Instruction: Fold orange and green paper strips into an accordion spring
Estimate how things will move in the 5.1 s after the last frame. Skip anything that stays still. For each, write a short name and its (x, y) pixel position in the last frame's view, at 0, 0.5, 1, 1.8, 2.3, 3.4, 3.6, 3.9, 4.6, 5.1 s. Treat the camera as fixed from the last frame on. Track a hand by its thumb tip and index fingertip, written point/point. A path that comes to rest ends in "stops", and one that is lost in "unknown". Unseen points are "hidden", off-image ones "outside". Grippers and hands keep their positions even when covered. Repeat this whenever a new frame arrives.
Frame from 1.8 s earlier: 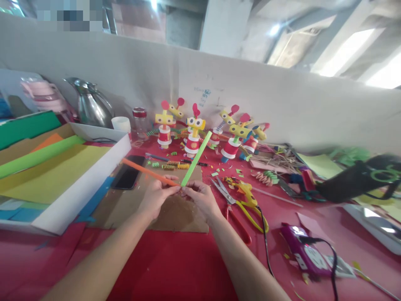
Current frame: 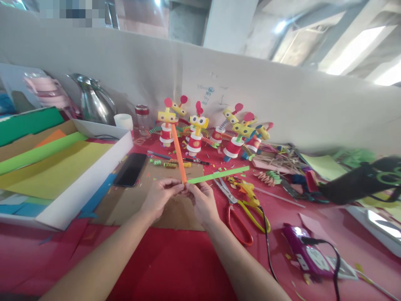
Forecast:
orange paper strip: (179, 156) (180, 153) (173, 161) (172, 157) (162, 157) (168, 164) (172, 167) (170, 165) (181, 155) (176, 153)
green paper strip: (218, 175) (219, 177) (212, 172) (218, 171) (206, 159) (205, 172) (207, 175) (206, 175) (215, 177) (223, 177)
left hand: (186, 186)/(186, 185) (186, 185)/(185, 186) (183, 181)/(182, 186) (186, 185)/(184, 187) (180, 179)/(180, 182) (184, 184)/(179, 187) (185, 185)/(179, 190) (184, 181)/(180, 186) (187, 188)/(186, 184) (188, 188)/(188, 185)

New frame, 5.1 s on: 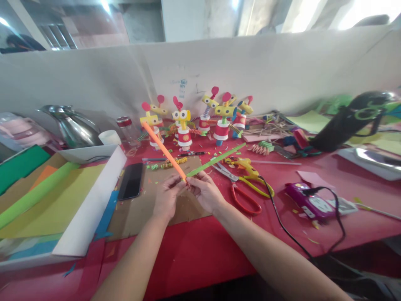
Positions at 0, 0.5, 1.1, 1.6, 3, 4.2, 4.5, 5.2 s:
orange paper strip: (166, 152) (166, 151) (171, 159) (167, 166) (155, 174) (147, 180) (148, 179) (145, 179)
green paper strip: (216, 161) (218, 159) (209, 159) (203, 156) (191, 152) (169, 193) (173, 224) (182, 221)
left hand: (188, 181)/(187, 178) (188, 180)/(188, 178) (187, 179)/(185, 180) (184, 179)/(182, 180) (183, 183)/(180, 183) (177, 180)/(176, 177) (181, 181)/(178, 178) (181, 177)/(179, 176)
right hand: (188, 179)/(192, 177) (189, 178)/(195, 178) (187, 179)/(191, 179) (184, 180)/(188, 182) (184, 183)/(187, 183) (183, 183)/(182, 181) stops

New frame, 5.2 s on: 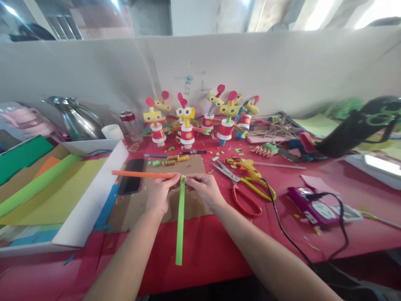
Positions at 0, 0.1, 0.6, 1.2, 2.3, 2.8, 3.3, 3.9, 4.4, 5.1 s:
orange paper strip: (145, 175) (146, 175) (183, 141) (200, 150) (213, 165) (213, 163) (212, 168) (216, 167) (214, 169) (199, 178)
green paper strip: (181, 219) (182, 220) (156, 189) (151, 169) (173, 149) (171, 154) (167, 153) (174, 153) (172, 152) (183, 149)
left hand: (182, 175)/(180, 174) (183, 175)/(180, 174) (185, 179)/(185, 169) (184, 176)/(184, 177) (185, 179)/(183, 179) (185, 178)/(182, 177) (184, 176)/(182, 178) (188, 179)/(186, 179) (184, 179)/(182, 180) (184, 179)/(184, 177)
right hand: (184, 178)/(181, 178) (184, 178)/(181, 178) (193, 171)/(194, 173) (185, 177)/(187, 179) (187, 178)/(189, 175) (186, 179)/(187, 177) (184, 179)/(184, 178) (185, 179)/(186, 179) (184, 180)/(183, 180) (186, 180)/(187, 179)

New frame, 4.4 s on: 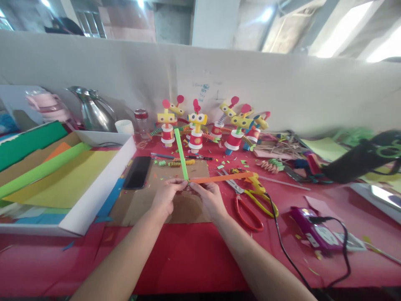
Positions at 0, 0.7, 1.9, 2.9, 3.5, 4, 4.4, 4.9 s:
orange paper strip: (221, 177) (205, 184) (161, 174) (161, 175) (160, 176) (162, 173) (164, 171) (170, 167)
green paper strip: (182, 155) (193, 153) (203, 154) (200, 154) (204, 155) (201, 159) (200, 162) (205, 156)
right hand: (191, 183)/(189, 183) (192, 184)/(193, 183) (193, 183)/(200, 177) (194, 180)/(191, 183) (195, 180)/(191, 182) (193, 180)/(191, 185) (194, 181)/(192, 185) (196, 179)/(193, 181)

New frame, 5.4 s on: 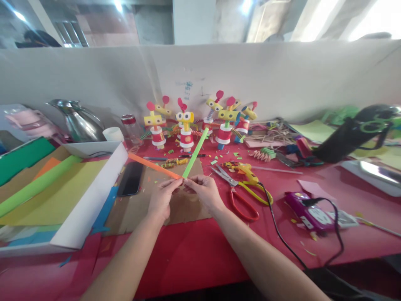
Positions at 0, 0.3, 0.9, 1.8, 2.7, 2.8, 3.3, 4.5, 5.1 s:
orange paper strip: (155, 167) (158, 165) (161, 164) (172, 158) (190, 152) (190, 151) (196, 153) (202, 155) (187, 151)
green paper strip: (195, 153) (197, 152) (196, 157) (160, 192) (152, 179) (151, 178) (151, 174) (157, 172) (160, 167)
left hand: (183, 180)/(182, 180) (183, 180)/(182, 180) (182, 182)/(178, 183) (186, 185)/(181, 183) (185, 179)/(184, 175) (184, 178)/(182, 172) (183, 179)/(176, 171) (185, 180)/(185, 181) (181, 177)/(179, 180)

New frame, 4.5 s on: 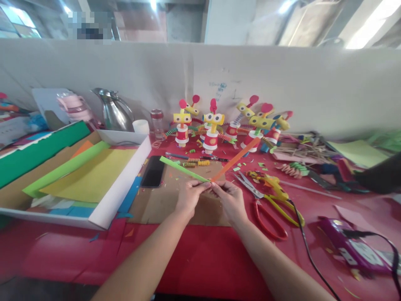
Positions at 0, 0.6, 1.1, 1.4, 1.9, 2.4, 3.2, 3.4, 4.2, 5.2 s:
orange paper strip: (234, 161) (218, 154) (228, 163) (222, 162) (221, 165) (220, 168) (217, 162) (220, 161) (231, 159) (235, 174)
green paper strip: (185, 170) (189, 165) (188, 166) (185, 167) (186, 171) (186, 177) (185, 177) (187, 177) (192, 164) (198, 160)
left hand: (213, 183)/(212, 184) (209, 179)/(205, 181) (211, 182)/(207, 182) (209, 181)/(201, 183) (208, 183)/(204, 185) (212, 184)/(210, 187) (215, 184)/(211, 183) (214, 184)/(211, 184) (216, 183)/(215, 183) (210, 182)/(209, 185)
right hand: (211, 183)/(212, 185) (210, 185)/(210, 178) (209, 184)/(208, 184) (211, 183)/(209, 189) (209, 183)/(208, 192) (214, 186)/(213, 191) (215, 183)/(215, 191) (215, 183)/(215, 190) (215, 182)/(214, 189) (252, 166)/(252, 171)

